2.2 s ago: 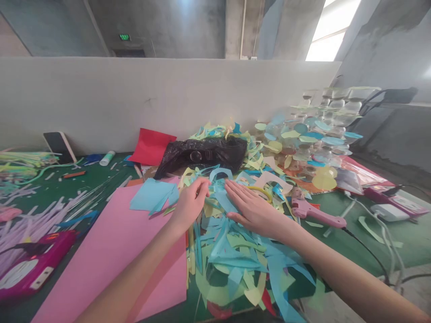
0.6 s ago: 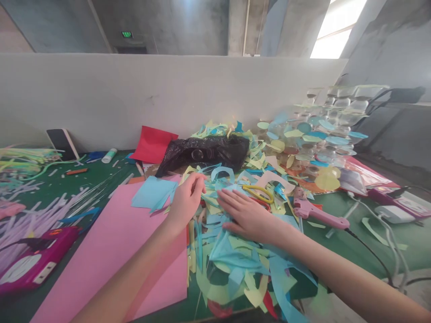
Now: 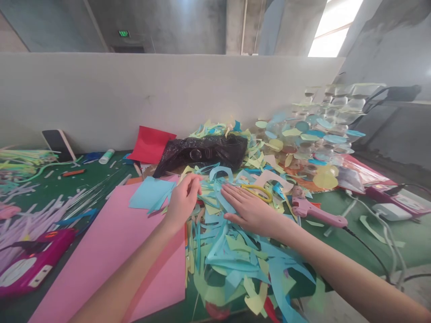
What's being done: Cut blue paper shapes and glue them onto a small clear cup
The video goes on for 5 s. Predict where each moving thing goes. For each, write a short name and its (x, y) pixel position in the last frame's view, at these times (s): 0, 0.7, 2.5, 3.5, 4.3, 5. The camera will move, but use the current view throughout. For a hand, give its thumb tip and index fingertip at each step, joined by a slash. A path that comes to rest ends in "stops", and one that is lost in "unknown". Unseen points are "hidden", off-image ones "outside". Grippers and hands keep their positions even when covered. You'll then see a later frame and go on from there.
small clear cup with blue paper lid: (223, 196) (223, 196) (236, 184) (228, 186) (227, 184) (218, 180)
left hand: (199, 179)/(203, 183) (210, 184)/(209, 186) (232, 196)/(222, 173) (233, 192)/(224, 183) (231, 189)/(215, 171) (221, 182)/(206, 170)
right hand: (224, 220)/(219, 192) (229, 208)/(223, 181) (245, 178)/(243, 184) (238, 192)/(236, 188) (237, 192)/(236, 187) (246, 189)/(249, 190)

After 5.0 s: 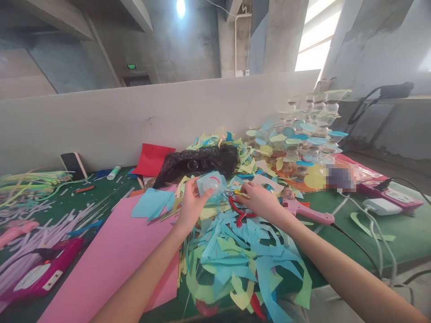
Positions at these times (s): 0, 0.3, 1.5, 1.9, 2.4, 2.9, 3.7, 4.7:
small clear cup with blue paper lid: (210, 187) (205, 185) (200, 176) (205, 177) stops
red-handled scissors: (236, 209) (236, 207) (237, 192) (238, 195) (238, 194) stops
left hand: (211, 188)/(200, 178) (208, 185)/(196, 176) (194, 178)/(186, 174) (199, 180)/(190, 174) (199, 181)/(192, 174) stops
right hand: (237, 194)/(242, 194) (239, 203)/(245, 195) (228, 198)/(239, 200) (226, 198)/(239, 201) stops

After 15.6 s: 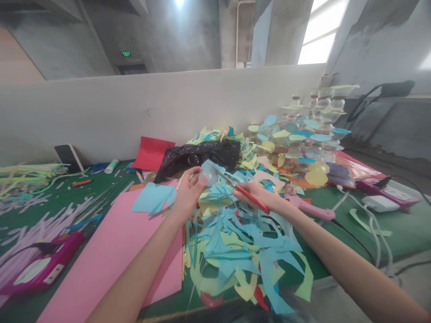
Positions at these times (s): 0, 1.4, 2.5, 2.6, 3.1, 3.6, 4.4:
small clear cup with blue paper lid: (207, 176) (208, 179) (206, 178) (206, 178) (206, 180) (218, 189) (223, 193)
red-handled scissors: (240, 188) (239, 189) (241, 185) (241, 185) (240, 197) (243, 205) (243, 205)
left hand: (206, 176)/(200, 170) (208, 179)/(202, 169) (208, 180)/(201, 169) (209, 180)/(202, 170) (209, 181)/(202, 171) (223, 193)/(214, 177) (228, 201)/(222, 182)
right hand: (230, 197)/(244, 199) (231, 194)/(247, 200) (231, 191)/(248, 198) (230, 191)/(247, 196) (240, 195)/(248, 197) (235, 182)/(234, 184) (233, 187)/(234, 189)

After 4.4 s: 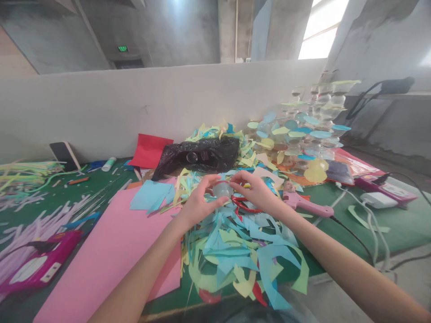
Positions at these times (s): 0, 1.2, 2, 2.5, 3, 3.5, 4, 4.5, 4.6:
small clear cup with blue paper lid: (222, 190) (217, 186) (218, 189) (219, 187) (218, 189) (217, 189) (229, 187) (234, 183) (236, 180)
left hand: (227, 198)/(220, 179) (223, 192)/(215, 176) (221, 196)/(220, 181) (219, 195)/(220, 183) (221, 197)/(223, 184) (219, 196)/(224, 185) (220, 196)/(226, 189) (218, 194)/(226, 187) (219, 194)/(224, 185)
right hand: (231, 184)/(233, 186) (240, 180)/(247, 188) (238, 180)/(239, 184) (256, 157)/(249, 179) (249, 162)/(244, 176) (246, 175)/(248, 180) (233, 180)/(230, 188) (233, 182)/(228, 187) (236, 177)/(230, 184)

